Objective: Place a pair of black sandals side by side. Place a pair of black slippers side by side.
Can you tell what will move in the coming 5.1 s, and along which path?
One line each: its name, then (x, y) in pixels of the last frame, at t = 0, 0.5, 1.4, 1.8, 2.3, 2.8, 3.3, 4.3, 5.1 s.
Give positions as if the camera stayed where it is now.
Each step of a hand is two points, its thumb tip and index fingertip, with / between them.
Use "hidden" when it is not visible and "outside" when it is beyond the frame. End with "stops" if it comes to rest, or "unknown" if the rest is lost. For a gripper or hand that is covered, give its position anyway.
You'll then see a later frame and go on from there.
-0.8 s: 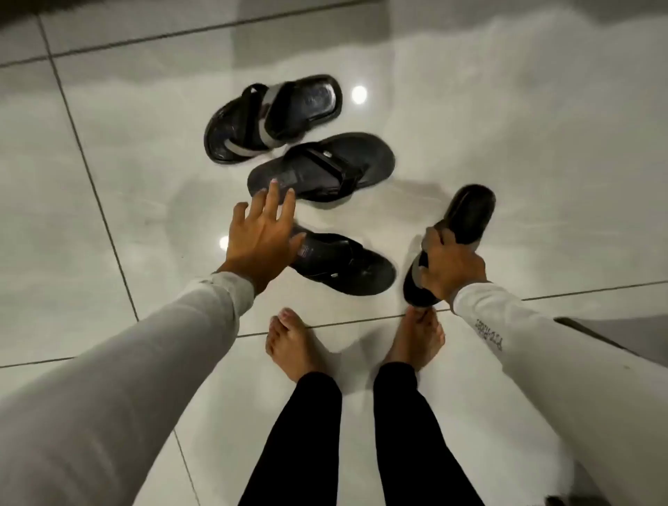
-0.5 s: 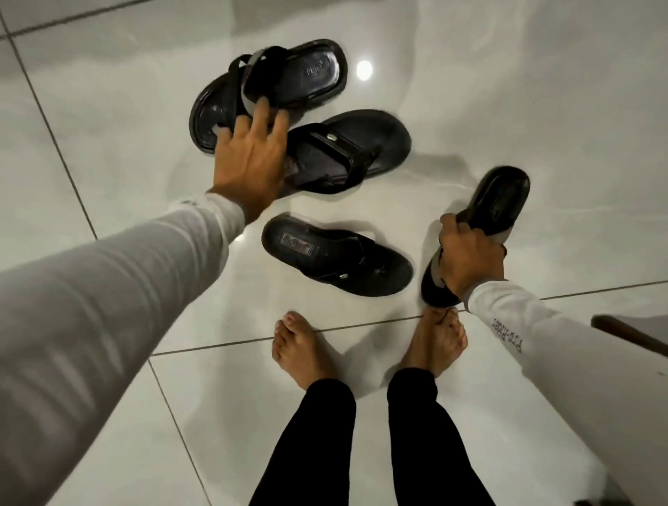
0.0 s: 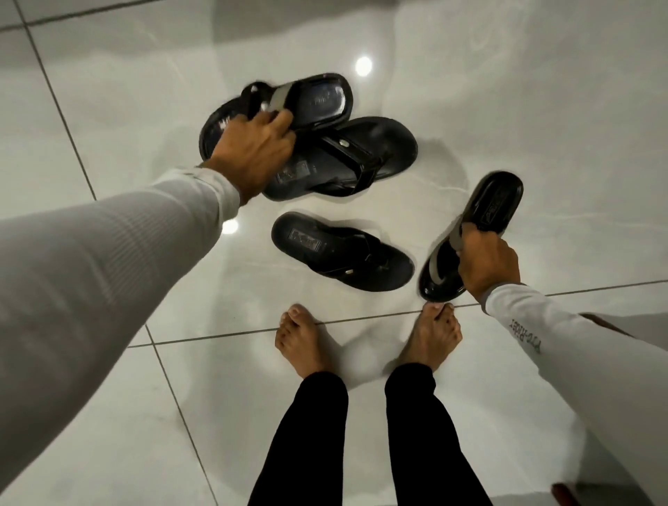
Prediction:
black sandal with grey straps: (277, 115) (220, 234) (149, 249) stops
black sandal with grey straps: (472, 236) (408, 224) (209, 245) stops
black flip-flop slipper: (340, 159) (340, 159) (340, 159) (340, 159) (340, 159) (393, 155) (389, 195) (599, 32) (582, 56)
black flip-flop slipper: (342, 251) (342, 251) (342, 251) (342, 251) (342, 251) (340, 258) (324, 200) (504, 65) (510, 78)
left hand: (265, 154)/(278, 135) (202, 259)/(213, 236) (151, 293)/(159, 279) (323, 206)/(310, 196) (344, 218)/(356, 201) (371, 270)/(367, 266) (345, 236)/(346, 215) (553, 82)/(556, 59) (528, 131)/(513, 64)
right hand: (468, 257)/(468, 235) (410, 259)/(407, 242) (291, 295)/(293, 262) (375, 283)/(365, 257) (416, 309)/(389, 270) (442, 165)/(418, 152) (389, 241)/(397, 229) (594, 80)/(597, 74) (582, 121)/(601, 51)

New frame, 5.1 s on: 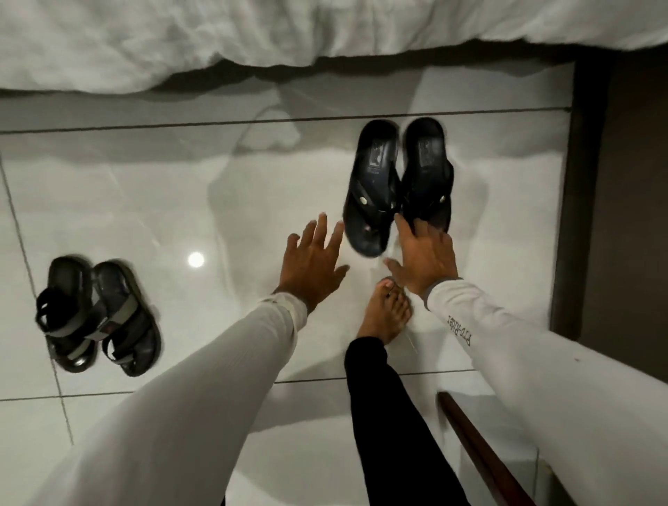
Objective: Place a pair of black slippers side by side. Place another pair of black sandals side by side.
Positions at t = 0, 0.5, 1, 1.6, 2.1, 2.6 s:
black sandal with grey straps: (69, 313) (69, 313) (66, 310) (84, 302) (62, 239) (68, 212)
black sandal with grey straps: (125, 317) (125, 317) (122, 315) (134, 310) (109, 245) (112, 217)
left hand: (347, 265)/(338, 219) (110, 377)/(75, 333) (8, 391)/(8, 357) (41, 328)/(45, 323) outside/(7, 245) outside/(11, 207)
right hand: (388, 260)/(401, 215) (158, 351)/(163, 293) (85, 376)/(80, 333) (98, 324)/(97, 316) (75, 259)/(71, 251) (62, 221)/(70, 213)

